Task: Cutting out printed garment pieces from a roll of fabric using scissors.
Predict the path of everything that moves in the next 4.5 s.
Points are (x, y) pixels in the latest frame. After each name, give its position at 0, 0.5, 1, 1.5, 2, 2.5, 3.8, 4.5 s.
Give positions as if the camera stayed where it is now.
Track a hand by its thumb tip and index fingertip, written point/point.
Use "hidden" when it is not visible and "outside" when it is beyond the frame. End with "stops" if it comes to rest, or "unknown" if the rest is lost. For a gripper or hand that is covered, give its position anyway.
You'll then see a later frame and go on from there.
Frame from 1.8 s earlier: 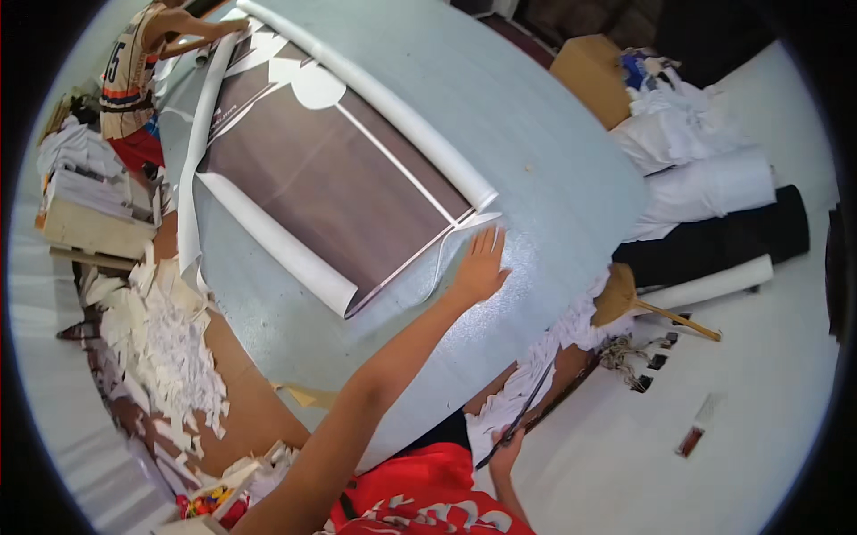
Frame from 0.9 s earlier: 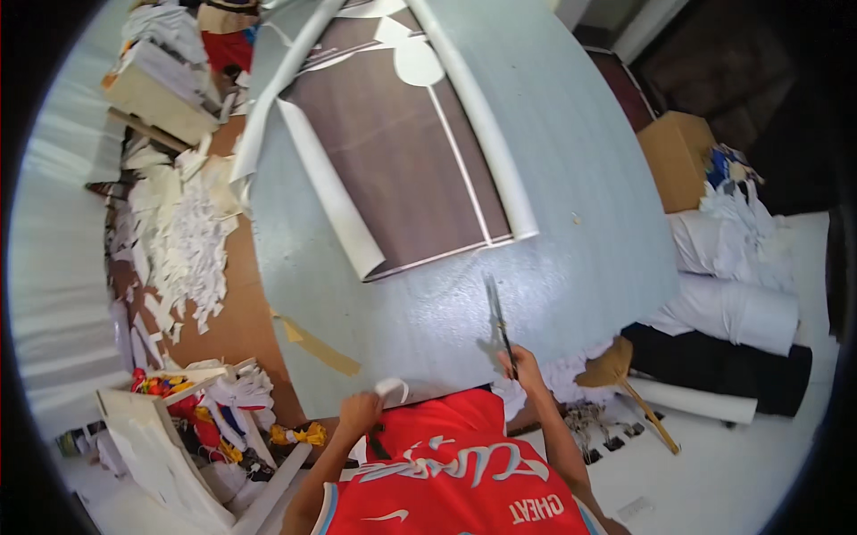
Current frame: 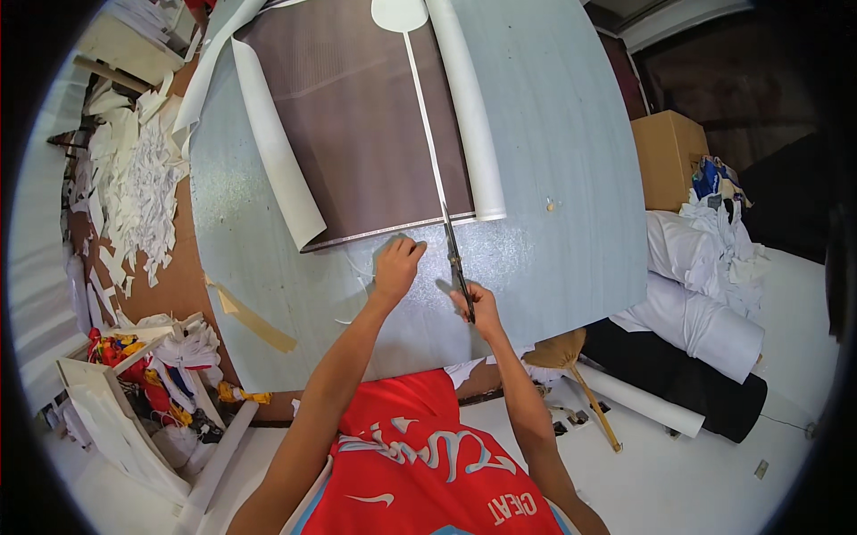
large black-handled scissors: (455, 261) (453, 263) (453, 258) (450, 242) (444, 211) (440, 173) (421, 84) (426, 56)
left hand: (416, 254)/(424, 244) (422, 256)/(418, 226) (414, 253)/(412, 229) (415, 255)/(412, 232) (415, 257)/(411, 232) (416, 258)/(412, 234) (415, 265)/(413, 240) (414, 269)/(414, 244)
right hand: (450, 291)/(461, 302) (446, 294)/(455, 305) (444, 287)/(453, 297) (441, 271)/(450, 283) (436, 236)/(445, 251) (430, 194)/(444, 213) (409, 93)/(427, 113) (419, 66)/(437, 78)

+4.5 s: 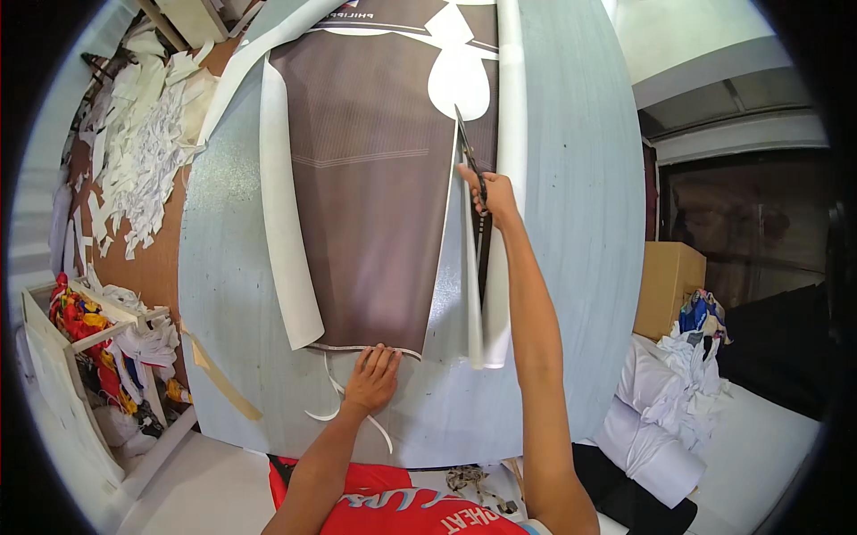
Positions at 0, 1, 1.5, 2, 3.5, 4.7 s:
large black-handled scissors: (470, 158) (455, 122) (445, 93) (468, 113) (214, 282) (222, 59)
brown and white printed sheet with curled edges: (382, 154) (382, 154) (382, 154) (382, 154) (382, 154) (374, 51)
left hand: (392, 373)/(398, 352) (393, 379)/(399, 358) (394, 380)/(400, 358) (399, 370)/(404, 350) (253, 100)/(274, 92) (285, 24)/(313, 34)
right hand: (459, 169)/(473, 187) (443, 129)/(454, 151) (434, 89)/(442, 112) (452, 122)/(470, 150) (177, 284)/(199, 307) (210, 42)/(200, 65)

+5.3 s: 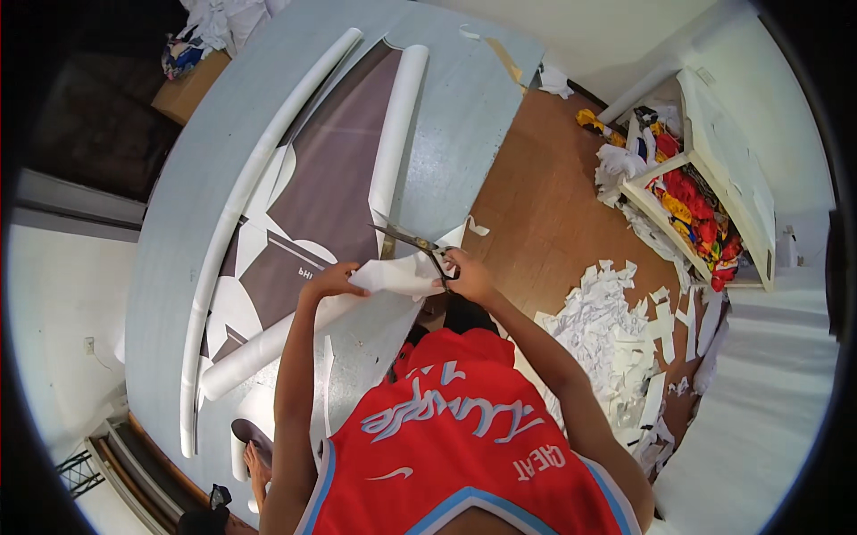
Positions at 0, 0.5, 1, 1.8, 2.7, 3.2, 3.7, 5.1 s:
large black-handled scissors: (419, 245) (424, 292) (460, 321) (436, 344) (427, 345) (448, 326) (437, 306) (437, 299)
brown and white printed sheet with curled edges: (305, 221) (303, 218) (310, 235) (308, 241) (309, 247) (305, 255) (311, 252) (322, 269)
left hand: (366, 295)/(359, 275) (371, 275)/(369, 268) (388, 305)/(389, 292) (403, 328)/(401, 327) (399, 332)/(397, 326) (434, 355)/(413, 334) (399, 324)/(387, 306) (407, 327)/(382, 293)
right hand: (433, 284)/(443, 258) (429, 331)/(441, 328) (461, 367)/(482, 356) (444, 360)/(463, 386) (426, 365)/(440, 373) (455, 353)/(472, 353) (449, 330)/(469, 320) (449, 321)/(466, 309)

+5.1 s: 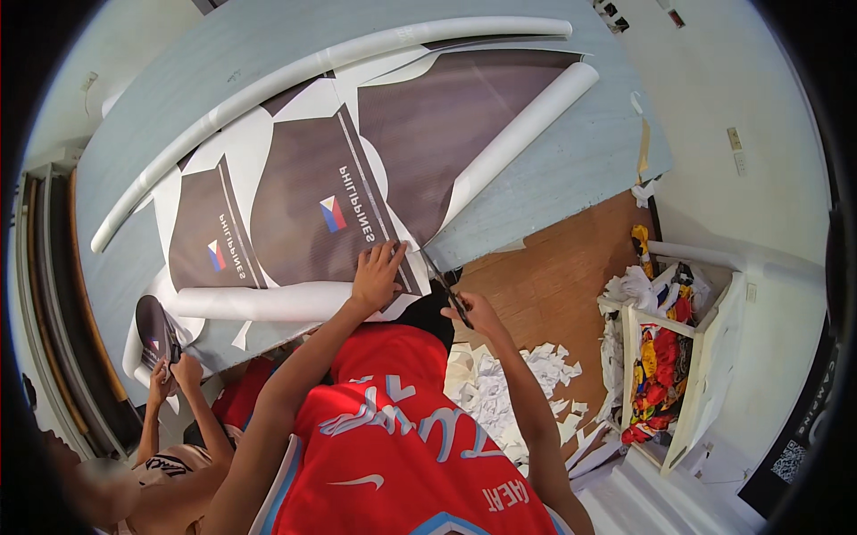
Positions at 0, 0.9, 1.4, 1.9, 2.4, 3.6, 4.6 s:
large black-handled scissors: (445, 285) (430, 268) (420, 258) (410, 247) (404, 243) (390, 200) (371, 165)
right hand: (441, 312)/(462, 312) (432, 300)/(452, 300) (421, 287)/(442, 292) (406, 273)/(425, 282) (398, 264)/(412, 275) (376, 211)/(391, 224) (357, 173)/(374, 190)

